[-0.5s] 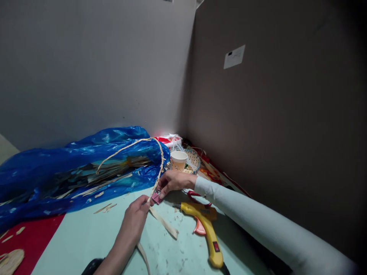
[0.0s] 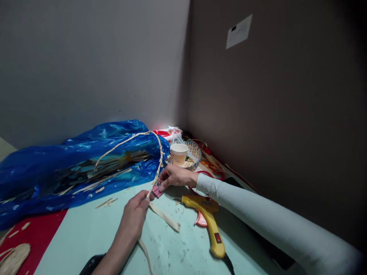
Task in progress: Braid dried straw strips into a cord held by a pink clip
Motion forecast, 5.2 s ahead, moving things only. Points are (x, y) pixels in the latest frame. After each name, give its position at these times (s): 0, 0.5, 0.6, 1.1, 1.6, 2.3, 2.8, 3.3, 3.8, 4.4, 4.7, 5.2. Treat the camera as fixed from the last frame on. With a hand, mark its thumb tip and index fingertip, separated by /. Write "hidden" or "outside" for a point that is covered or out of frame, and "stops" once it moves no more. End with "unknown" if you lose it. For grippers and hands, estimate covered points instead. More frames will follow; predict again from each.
braided straw cord: hidden (161, 148) (162, 148) (162, 149) (154, 154) (149, 154) stops
yellow glue gun: (208, 215) (208, 215) (208, 215) (208, 215) (208, 215) (208, 215) (208, 215) (208, 215) (202, 226) (209, 200) stops
right hand: (157, 193)/(159, 186) (159, 193)/(159, 187) (159, 193)/(159, 187) (158, 192)/(158, 186) (159, 192)/(159, 186) (165, 205)/(164, 208) (166, 207)/(164, 209) (166, 207)/(160, 192) (200, 217)/(198, 212) (167, 204)/(166, 210) (163, 201)/(164, 217) (164, 203)/(164, 215)

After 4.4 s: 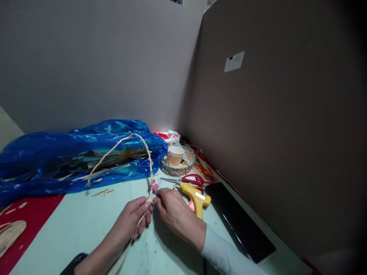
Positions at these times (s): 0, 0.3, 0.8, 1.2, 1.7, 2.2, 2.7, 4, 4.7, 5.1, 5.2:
left hand: (156, 201)/(152, 212) (156, 201)/(153, 215) (151, 201)/(150, 213) (153, 215)/(153, 226) (156, 197)/(151, 201) (152, 193)/(153, 197) (156, 195)/(153, 195) (155, 197)/(151, 204) (157, 200)/(151, 207) (158, 200)/(153, 203) (157, 202)/(153, 201)
right hand: (160, 197)/(158, 203) (156, 195)/(155, 209) (157, 197)/(155, 207) (158, 200)/(158, 206) (157, 202)/(154, 211) (159, 200)/(158, 209) (156, 200)/(153, 210) (160, 200)/(159, 211) (156, 210)/(151, 212) (148, 217)/(149, 220) (152, 205)/(153, 209)

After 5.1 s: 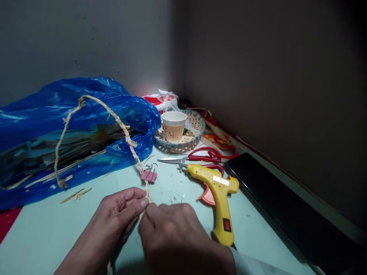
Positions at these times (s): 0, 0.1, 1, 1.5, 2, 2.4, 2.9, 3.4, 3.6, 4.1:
braided straw cord: (124, 128) (123, 129) (121, 130) (122, 129) (120, 128) (123, 130) (130, 129) (124, 125) (107, 119) (73, 115)
pink binder clip: (149, 176) (148, 175) (148, 175) (148, 175) (147, 174) (148, 173) (148, 173) (141, 172) (126, 181) (106, 208)
left hand: (154, 201)/(148, 203) (154, 203)/(148, 201) (151, 205)/(148, 218) unknown
right hand: (143, 228)/(146, 229) (145, 212)/(148, 214) (156, 194)/(157, 204) (158, 198)/(154, 208) (157, 203)/(153, 205) (160, 200)/(155, 205) (160, 200)/(155, 207) (146, 204)/(143, 206) (128, 227)/(132, 222) (123, 254)/(130, 242)

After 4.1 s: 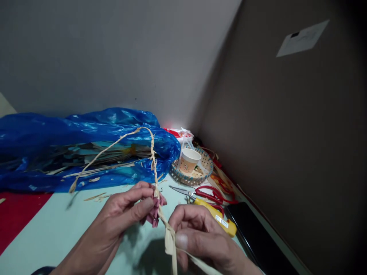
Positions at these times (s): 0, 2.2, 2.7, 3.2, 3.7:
braided straw cord: (153, 150) (120, 153) (126, 169) (124, 172) (139, 171)
pink binder clip: (155, 212) (143, 216) (146, 209) (148, 204) (151, 208)
left hand: (158, 197)/(162, 201) (155, 203)/(154, 206) (155, 215)/(160, 205) (153, 204)/(157, 201) (152, 208)/(152, 213)

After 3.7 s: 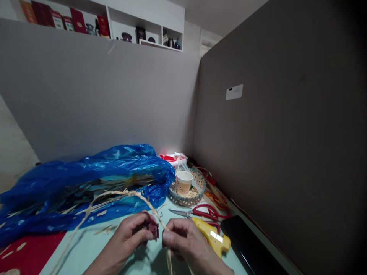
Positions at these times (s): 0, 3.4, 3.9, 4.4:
straw bundle with yellow tie: (127, 183) (127, 183) (109, 191) (115, 175)
blue plastic bag: (92, 191) hidden (98, 184) (98, 184)
right hand: (162, 235)/(166, 245) (119, 164)/(118, 159) (113, 184)/(116, 181) (117, 171)/(119, 166)

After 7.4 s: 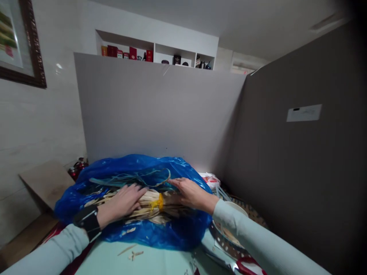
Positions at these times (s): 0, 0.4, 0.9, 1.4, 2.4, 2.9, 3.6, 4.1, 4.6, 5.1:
thin wire: hidden hidden hidden hidden hidden hidden (191, 192) outside hidden hidden
left hand: (141, 202)/(148, 190) (137, 194)/(136, 191) (137, 209)/(138, 211) (132, 218)/(141, 212) unknown

